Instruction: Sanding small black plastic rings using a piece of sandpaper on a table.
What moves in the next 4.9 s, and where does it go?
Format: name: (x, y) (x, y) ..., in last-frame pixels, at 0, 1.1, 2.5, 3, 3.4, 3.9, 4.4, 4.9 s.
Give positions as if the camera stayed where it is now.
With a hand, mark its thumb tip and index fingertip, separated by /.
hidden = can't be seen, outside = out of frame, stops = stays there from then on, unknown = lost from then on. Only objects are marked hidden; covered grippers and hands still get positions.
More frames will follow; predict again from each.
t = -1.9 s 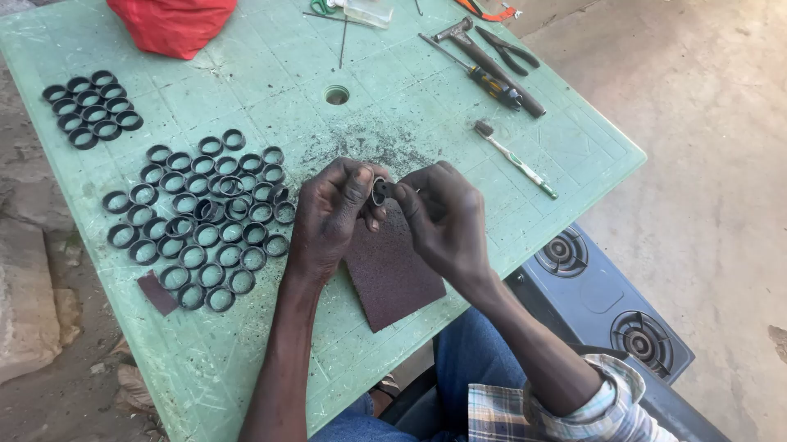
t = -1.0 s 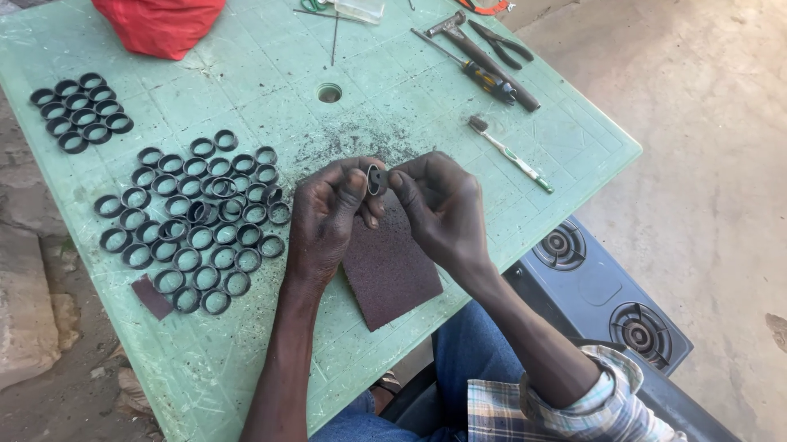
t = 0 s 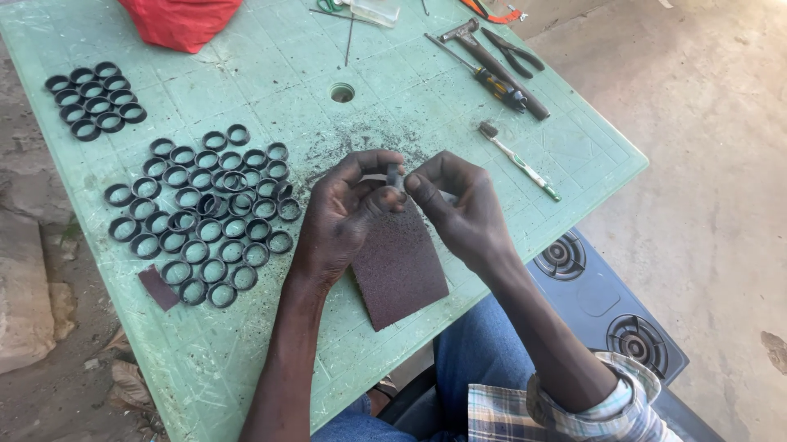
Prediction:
small black plastic ring: (393, 177) (384, 177) (388, 180) (382, 184) (380, 182) (261, 161) (8, 54) (36, 58)
short metal blade: hidden (395, 153) (403, 158) (395, 165) (413, 163) (469, 159) (446, 167) (455, 172)
left hand: (401, 190)/(402, 159) (378, 185)/(381, 165) (390, 195)/(379, 148) (386, 198)/(380, 165) (383, 195)/(377, 164) (282, 160)/(261, 135) (29, 85)/(12, 63) (31, 90)/(37, 61)
right hand: (404, 184)/(410, 190) (404, 175)/(410, 170) (417, 173)/(421, 170) (406, 179)/(412, 176) (424, 183)/(433, 188) (475, 174)/(480, 178) (453, 178)/(458, 182) (460, 183)/(471, 191)

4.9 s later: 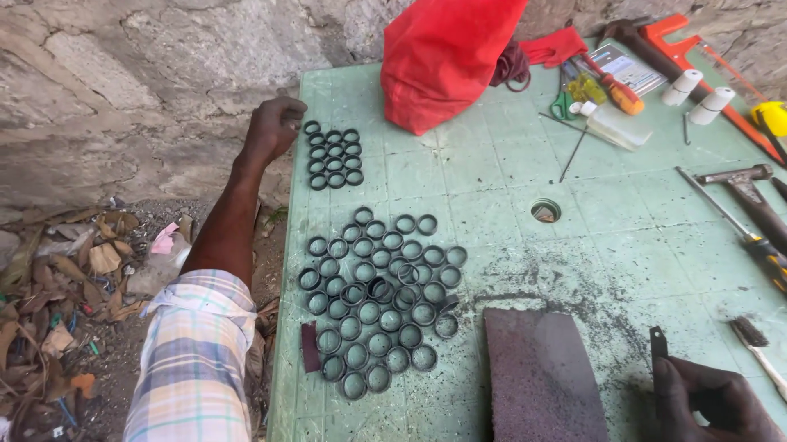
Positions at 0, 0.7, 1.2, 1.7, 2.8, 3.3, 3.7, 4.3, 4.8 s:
small black plastic ring: (427, 225) (427, 225) (455, 217) (605, 438) (548, 351) (555, 374) (550, 331) (553, 376) (554, 393)
short metal blade: (658, 344) (669, 347) (651, 347) outside hidden hidden hidden hidden hidden
left hand: (291, 130)/(303, 110) (369, 175)/(377, 160) (446, 234)/(460, 212) outside/(609, 424) (549, 415)/(497, 350) (556, 418)/(501, 351) (554, 415)/(503, 349) (557, 425)/(506, 357) (560, 418)/(509, 356)
right hand: (662, 364)/(674, 379) (670, 363)/(677, 367) (677, 367)/(677, 358) (717, 439)/(730, 424) (558, 361)/(553, 342) (564, 377)/(560, 371) (547, 337)/(557, 325) (548, 373)/(551, 364) (565, 401)/(555, 386)

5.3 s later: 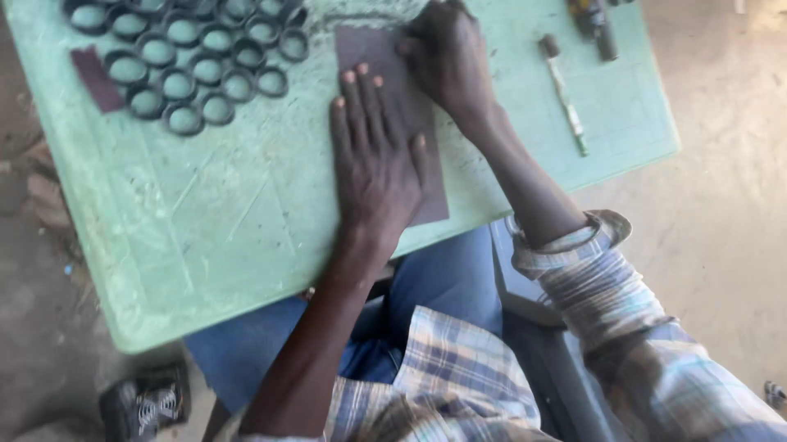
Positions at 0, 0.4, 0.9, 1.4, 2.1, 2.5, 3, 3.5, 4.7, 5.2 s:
right hand: (413, 68)/(430, 61) (405, 67)/(429, 61) (408, 66)/(427, 65) (416, 100)/(410, 85) (404, 67)/(410, 58) (411, 69)/(411, 59) (416, 111)/(417, 97) (419, 73)/(414, 83) (427, 105)/(427, 101) (425, 73)/(429, 38)

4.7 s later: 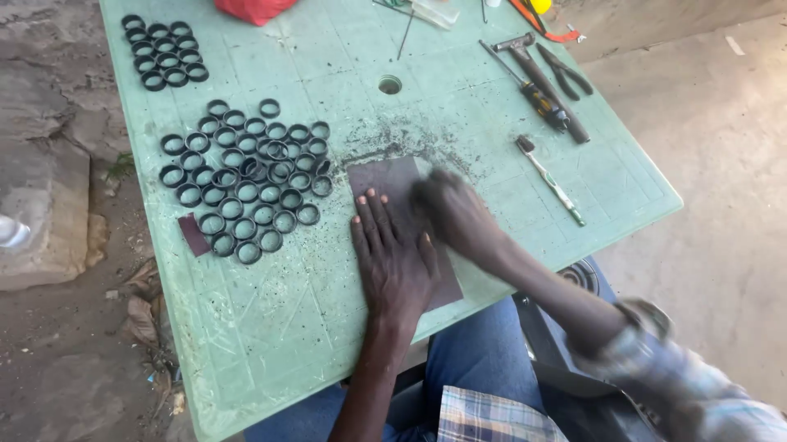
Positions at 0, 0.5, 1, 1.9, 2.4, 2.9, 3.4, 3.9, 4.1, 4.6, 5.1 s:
small black plastic ring: hidden hidden hidden (415, 206) (430, 190) (449, 170) (507, 189) hidden hidden hidden hidden
large maroon sandpaper sheet: (407, 227) (407, 227) (407, 227) (407, 227) (407, 227) (407, 227) (407, 227) (413, 228) (422, 233) (433, 125) (429, 159)
left hand: (423, 228)/(380, 196) (420, 224)/(377, 188) (419, 232)/(374, 196) (426, 228)/(371, 192) (424, 233)/(375, 198) (404, 217)/(368, 142) (367, 186)/(384, 130) (398, 205)/(369, 156) (411, 206)/(375, 141) (353, 209)/(322, 168) (353, 235)/(333, 196)
right hand: (423, 204)/(423, 201) (416, 183)/(414, 160) (407, 177)/(403, 169) (412, 206)/(416, 197) (399, 153)/(405, 149) (466, 177)/(446, 153) (507, 195)/(497, 185) (449, 203)/(461, 204) (447, 203)/(440, 201) (476, 129)/(474, 120) (471, 142)/(461, 129)

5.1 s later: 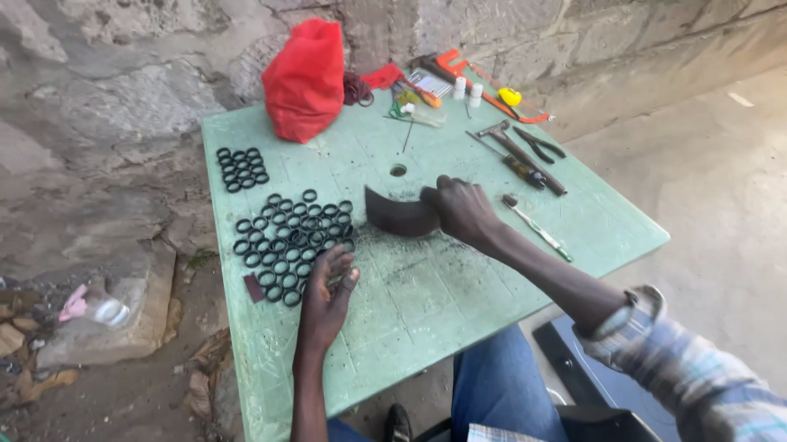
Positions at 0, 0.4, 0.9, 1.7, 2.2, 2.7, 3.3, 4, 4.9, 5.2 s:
large maroon sandpaper sheet: (405, 214) (412, 217) (390, 266) (432, 232) (419, 248) (411, 236) (408, 241) (436, 231) (433, 234) (449, 229)
left hand: (355, 270)/(342, 247) (358, 284)/(342, 261) (365, 255)/(359, 244) (349, 259)/(345, 235) (332, 248)/(334, 233) (326, 247)/(327, 230) (317, 243)/(317, 228) (318, 250)/(309, 226) stops
right hand: (436, 199)/(427, 191) (440, 198)/(431, 190) (416, 250)/(419, 257) (424, 221)/(421, 207) (420, 231)/(410, 219) (407, 219)/(407, 204) (401, 225)/(402, 217) (432, 213)/(431, 203) (448, 226)/(432, 217) (446, 195)/(435, 202)

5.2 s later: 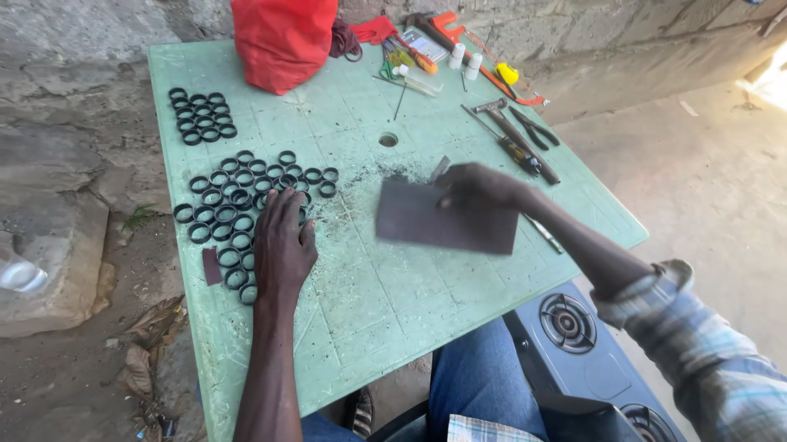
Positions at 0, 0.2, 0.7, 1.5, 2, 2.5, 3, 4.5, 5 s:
large maroon sandpaper sheet: (446, 217) (459, 188) (443, 193) (419, 268) (399, 271) stops
left hand: (311, 223)/(298, 194) (311, 219)/(297, 196) (294, 208)/(288, 190) (386, 235)/(390, 223) (388, 280)/(382, 240) (406, 267)/(380, 236) (408, 263)/(379, 234) (373, 203)/(369, 193) (372, 216)/(370, 202)
right hand: (452, 182)/(438, 187) (463, 177)/(458, 155) (444, 179)/(445, 172) (432, 245)/(447, 249) (423, 238)/(416, 231) (406, 254)/(399, 235) (407, 251)/(399, 240) (410, 244)/(411, 223) (407, 245)/(409, 230)

